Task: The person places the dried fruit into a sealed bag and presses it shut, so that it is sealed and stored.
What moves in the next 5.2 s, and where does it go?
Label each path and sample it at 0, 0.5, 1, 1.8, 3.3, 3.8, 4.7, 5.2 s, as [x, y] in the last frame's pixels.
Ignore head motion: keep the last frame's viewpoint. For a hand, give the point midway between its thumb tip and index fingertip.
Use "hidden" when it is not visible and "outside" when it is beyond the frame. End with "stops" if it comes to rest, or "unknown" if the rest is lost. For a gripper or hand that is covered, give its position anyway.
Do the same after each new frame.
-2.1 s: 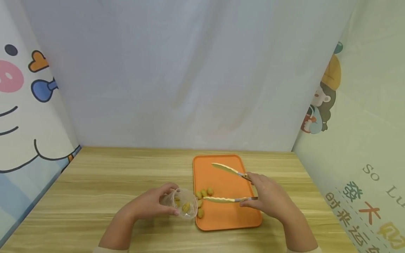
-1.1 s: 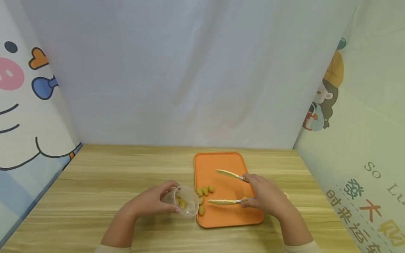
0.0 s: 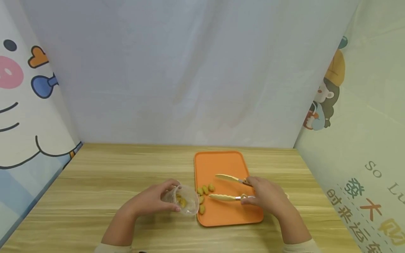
yellow-tipped metal tongs: [239, 198] [238, 196] [238, 195] [239, 193] [239, 194] [238, 194] [232, 198] [228, 202]
yellow dried fruit: [211, 188] [211, 188] [212, 187] [213, 187] [210, 185] [207, 186] [200, 191] [194, 197]
right hand: [238, 189] [237, 190] [238, 190] [240, 191] [239, 189] [238, 189] [233, 193] [227, 196]

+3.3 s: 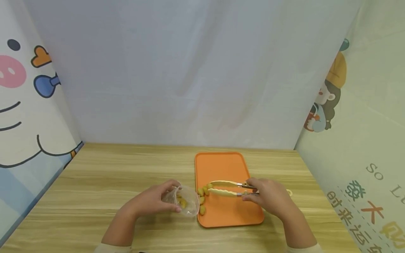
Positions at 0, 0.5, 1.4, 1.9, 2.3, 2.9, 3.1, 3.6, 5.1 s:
yellow-tipped metal tongs: [239, 195] [238, 195] [232, 199] [228, 203] [225, 205] [221, 207] [224, 205] [235, 199] [235, 199]
yellow dried fruit: [210, 186] [207, 186] [200, 192] [194, 198] [192, 200] [187, 205] stops
right hand: [240, 190] [238, 190] [233, 194] [228, 197] [225, 199] [221, 200] [223, 198] [234, 191] [234, 192]

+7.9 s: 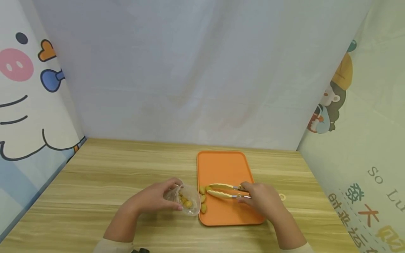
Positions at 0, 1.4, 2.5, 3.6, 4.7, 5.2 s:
yellow-tipped metal tongs: [235, 197] [239, 193] [236, 196] [227, 205] [234, 201] [239, 205]
yellow dried fruit: [208, 188] [210, 183] [204, 186] [193, 197] [193, 207] [193, 206]
right hand: [236, 193] [239, 190] [236, 192] [228, 199] [234, 193] [239, 191]

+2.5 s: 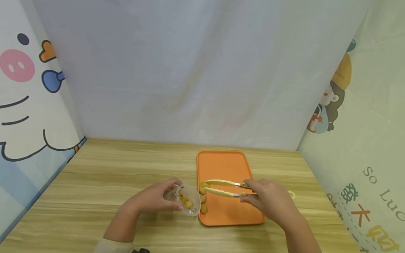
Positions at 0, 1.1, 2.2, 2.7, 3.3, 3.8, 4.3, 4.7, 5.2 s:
clear plastic container: [187, 199] [187, 200] [188, 200] [188, 199] [187, 203] [187, 203] [185, 195] [183, 192] [184, 191]
yellow-tipped metal tongs: [237, 195] [227, 204] [235, 201] [239, 204] [240, 203] [240, 204] [240, 205] [238, 208] [238, 215]
yellow dried fruit: [204, 186] [194, 197] [194, 206] [194, 206] [193, 208] [192, 208] [190, 201] stops
left hand: [182, 193] [182, 193] [183, 194] [183, 194] [182, 197] [184, 197] [181, 189] [179, 187] [178, 186]
right hand: [237, 191] [229, 198] [234, 193] [239, 190] [240, 189] [240, 189] [240, 190] [238, 194] [238, 200]

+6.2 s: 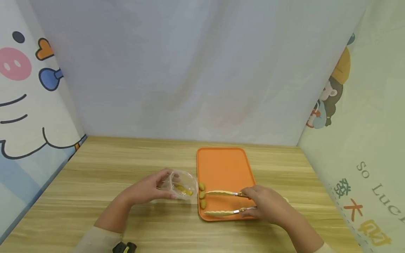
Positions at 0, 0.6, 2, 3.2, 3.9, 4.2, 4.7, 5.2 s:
yellow-tipped metal tongs: [236, 212] [234, 209] [238, 201] [237, 191] [227, 191] [224, 191] [219, 189] [225, 183]
yellow dried fruit: [203, 204] [203, 204] [206, 193] [203, 183] [195, 184] [191, 185] [186, 186] hidden
right hand: [236, 201] [233, 200] [239, 195] [238, 186] [229, 185] [225, 185] [219, 183] [227, 177]

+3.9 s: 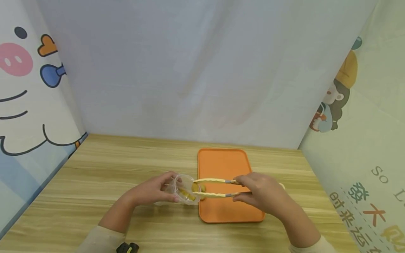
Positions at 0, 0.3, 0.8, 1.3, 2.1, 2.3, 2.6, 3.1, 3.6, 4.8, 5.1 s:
yellow-tipped metal tongs: [228, 195] [225, 195] [219, 193] [227, 186] [242, 189] [241, 194] [237, 201] [236, 208] [234, 207] [231, 205] [231, 205]
yellow dried fruit: [195, 187] [191, 188] [186, 188] hidden hidden hidden hidden hidden hidden hidden hidden
right hand: [230, 189] [226, 189] [220, 186] [228, 181] [243, 183] [241, 186] [239, 190] [236, 195] [236, 199] [233, 200] [232, 200]

